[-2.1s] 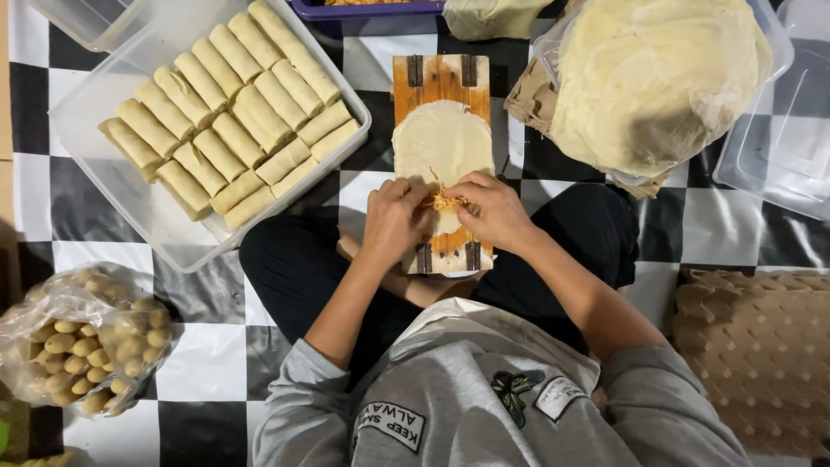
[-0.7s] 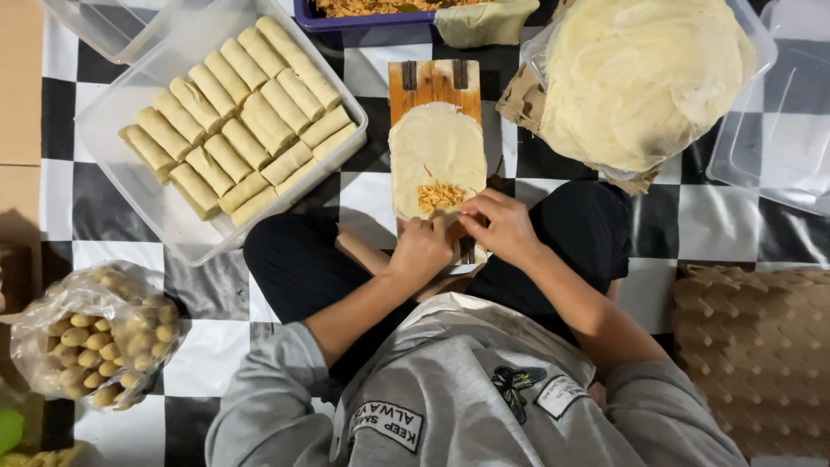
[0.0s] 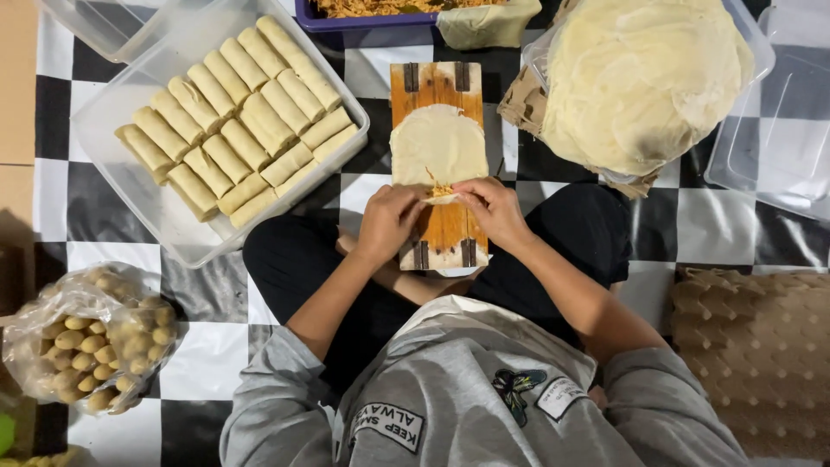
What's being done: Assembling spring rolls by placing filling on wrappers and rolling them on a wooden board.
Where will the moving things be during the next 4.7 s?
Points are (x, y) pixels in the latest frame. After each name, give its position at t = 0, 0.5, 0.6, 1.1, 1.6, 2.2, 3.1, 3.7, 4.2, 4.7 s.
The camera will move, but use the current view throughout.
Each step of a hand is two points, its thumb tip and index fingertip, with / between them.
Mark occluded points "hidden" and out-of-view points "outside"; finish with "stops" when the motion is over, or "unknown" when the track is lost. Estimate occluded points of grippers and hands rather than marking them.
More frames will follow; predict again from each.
pale spring roll wrapper: (438, 156) (435, 150) (435, 149) (433, 149) (424, 147) (418, 144) (415, 149) stops
left hand: (427, 200)/(423, 206) (418, 175)/(418, 174) (429, 190)/(437, 167) (445, 204)/(453, 178) (448, 199)/(455, 178) (445, 185)/(427, 157) (411, 148)/(413, 152) (440, 181)/(441, 156) (447, 174)/(439, 149) (452, 180)/(444, 155)
right hand: (459, 196)/(455, 192) (455, 183)/(459, 165) (455, 182)/(459, 164) (475, 170)/(486, 146) (455, 238)/(469, 210) (437, 243)/(467, 206) (441, 241)/(466, 207) (472, 235)/(477, 207) (449, 141)/(470, 133) (453, 117)/(473, 122)

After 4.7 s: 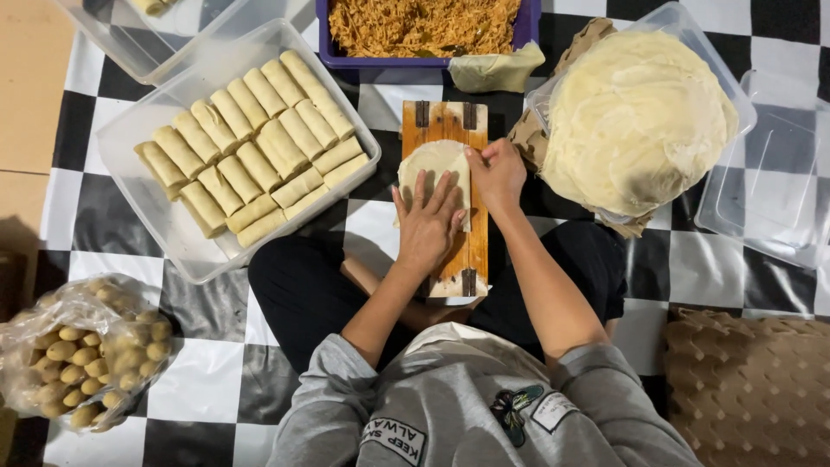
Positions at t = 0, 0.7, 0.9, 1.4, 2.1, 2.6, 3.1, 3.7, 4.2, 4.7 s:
pale spring roll wrapper: (433, 182) (431, 178) (428, 182) (435, 189) (439, 187) (447, 190) (452, 187) (455, 185) (459, 168) (456, 144)
left hand: (465, 211)/(458, 187) (395, 213)/(392, 221) (404, 212)/(395, 217) (436, 218)/(438, 197) (456, 228)/(439, 208) (456, 239)/(443, 206) (445, 223)/(449, 212) (442, 223)/(428, 198) (449, 187)/(445, 170) (441, 127)/(443, 124)
right hand: (467, 153)/(485, 158) (416, 216)/(420, 220) (417, 219)/(423, 222) (428, 178)/(433, 156) (435, 170)/(443, 162) (457, 244)/(460, 227) (468, 222)/(466, 218) (465, 218)/(473, 197) (467, 175)/(469, 173) (462, 132)/(466, 132)

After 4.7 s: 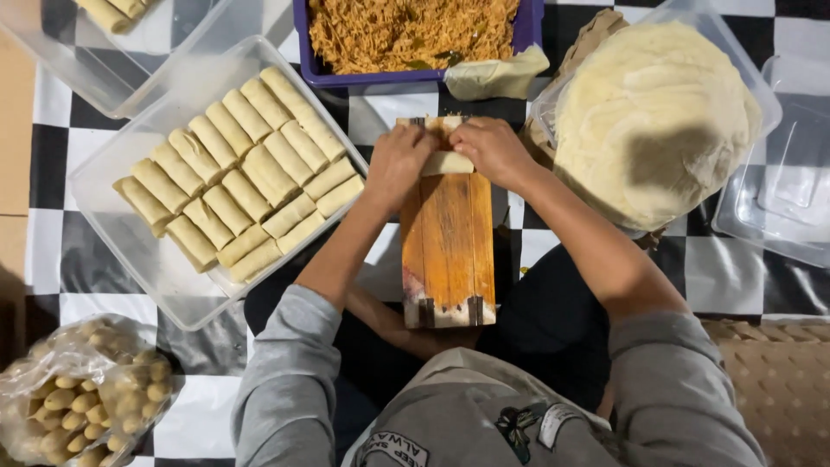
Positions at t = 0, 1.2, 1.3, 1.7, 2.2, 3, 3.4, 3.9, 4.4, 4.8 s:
pale spring roll wrapper: (447, 161) (441, 215) (440, 216) (436, 225) (418, 246) (372, 251) (246, 185) (244, 180) (250, 175) (250, 175)
left hand: (430, 144)/(433, 140) (431, 235)/(425, 189) (432, 229)/(432, 193) (436, 224)/(430, 215) (413, 254)/(403, 240) (377, 261)/(359, 244) (242, 181)/(235, 183) (235, 172)/(211, 172) (236, 186)/(213, 176) (477, 225)/(497, 205)
right hand: (453, 148)/(457, 147) (440, 240)/(445, 190) (436, 239)/(436, 197) (440, 235)/(432, 217) (425, 251)/(419, 233) (399, 257)/(397, 261) (399, 279)/(394, 257) (407, 278)/(403, 257) (474, 274)/(469, 266) (712, 140)/(710, 134)

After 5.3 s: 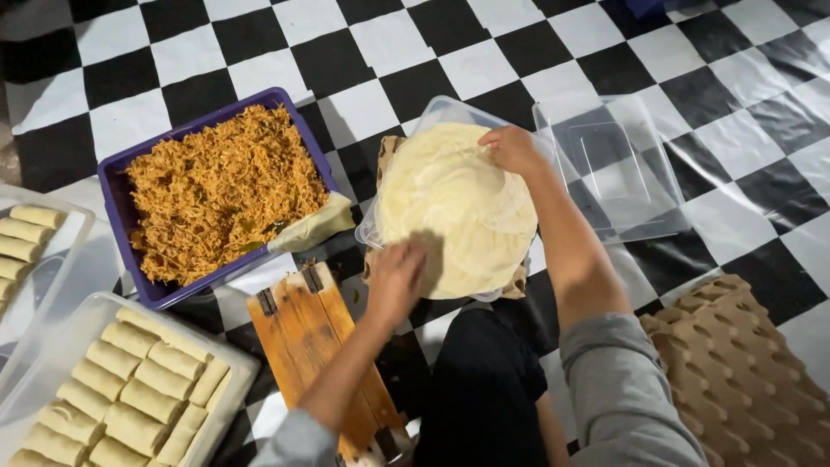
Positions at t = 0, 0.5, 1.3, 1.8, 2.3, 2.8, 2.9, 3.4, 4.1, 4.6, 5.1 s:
pale spring roll wrapper: (456, 208) (460, 199) (420, 353) (358, 445) (366, 445) (279, 285) (300, 302) (342, 343) (355, 359) stops
left hand: (422, 264)/(425, 254) (453, 160)/(442, 157) (400, 344)/(403, 344) outside outside (264, 343)/(256, 322) (278, 354)/(276, 334) (328, 400)/(324, 378) (337, 457)/(302, 411) (331, 455)/(303, 409) (344, 454)/(308, 410)
right hand: (495, 154)/(483, 146) (495, 148)/(491, 140) (451, 292)/(451, 292) (351, 458)/outside (388, 438)/(367, 431) (321, 315)/(308, 308) (337, 324)/(322, 322) (380, 381)/(364, 369) (254, 229)/(251, 232) (219, 227)/(214, 238) (257, 214)/(249, 212)

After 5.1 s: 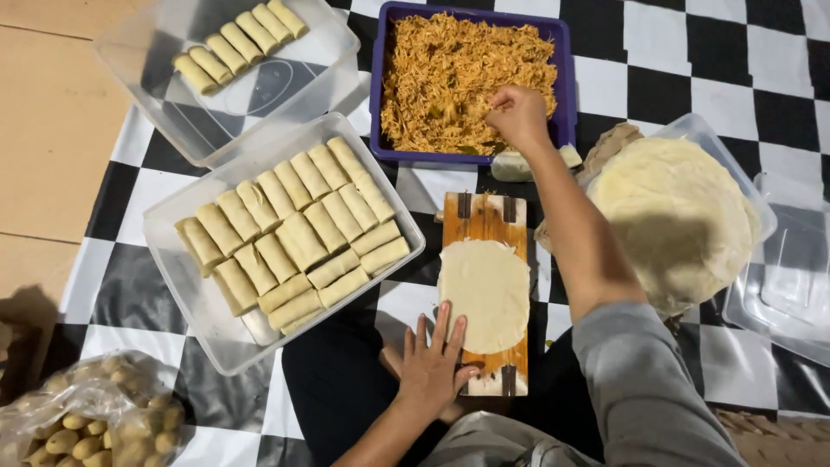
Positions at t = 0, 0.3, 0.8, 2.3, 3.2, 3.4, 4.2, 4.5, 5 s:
portion of shredded orange filling: (494, 114) (491, 253) (495, 327) (497, 326) (497, 326) (499, 333) (504, 333) (502, 334) (494, 330)
left hand: (481, 368)/(462, 315) (481, 355)/(459, 304) (488, 341)/(484, 330) (484, 343)/(482, 332) (490, 343)/(488, 337) (487, 342)/(487, 337) (490, 337)/(488, 327) (482, 345)/(489, 322) (482, 346)/(489, 313)
right hand: (492, 119)/(491, 114) (500, 268)/(494, 250) (509, 329)/(502, 326) (510, 300)/(509, 299) (503, 344)/(505, 341) (514, 347)/(511, 346) (515, 329)/(513, 319) (583, 262)/(607, 247) (523, 319)/(521, 309)

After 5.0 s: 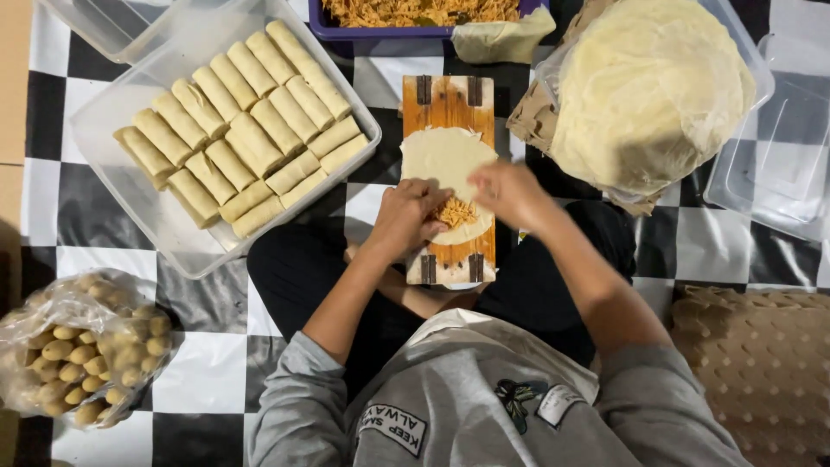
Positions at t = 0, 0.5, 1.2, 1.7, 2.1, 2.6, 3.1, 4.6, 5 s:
left hand: (441, 228)/(449, 195) (442, 245)/(443, 250) (441, 222)/(438, 219) (437, 194)/(435, 194) (455, 233)/(469, 199) (460, 220)/(475, 203) (451, 219)/(463, 191) (436, 200)/(441, 178) (445, 212)/(445, 206)
right hand: (480, 197)/(479, 187) (477, 225)/(474, 217) (473, 214)/(465, 212) (467, 202)/(470, 192) (469, 202)/(470, 193) (477, 259)/(482, 237) (456, 267)/(488, 226) (420, 165)/(435, 138) (434, 162)/(441, 133)

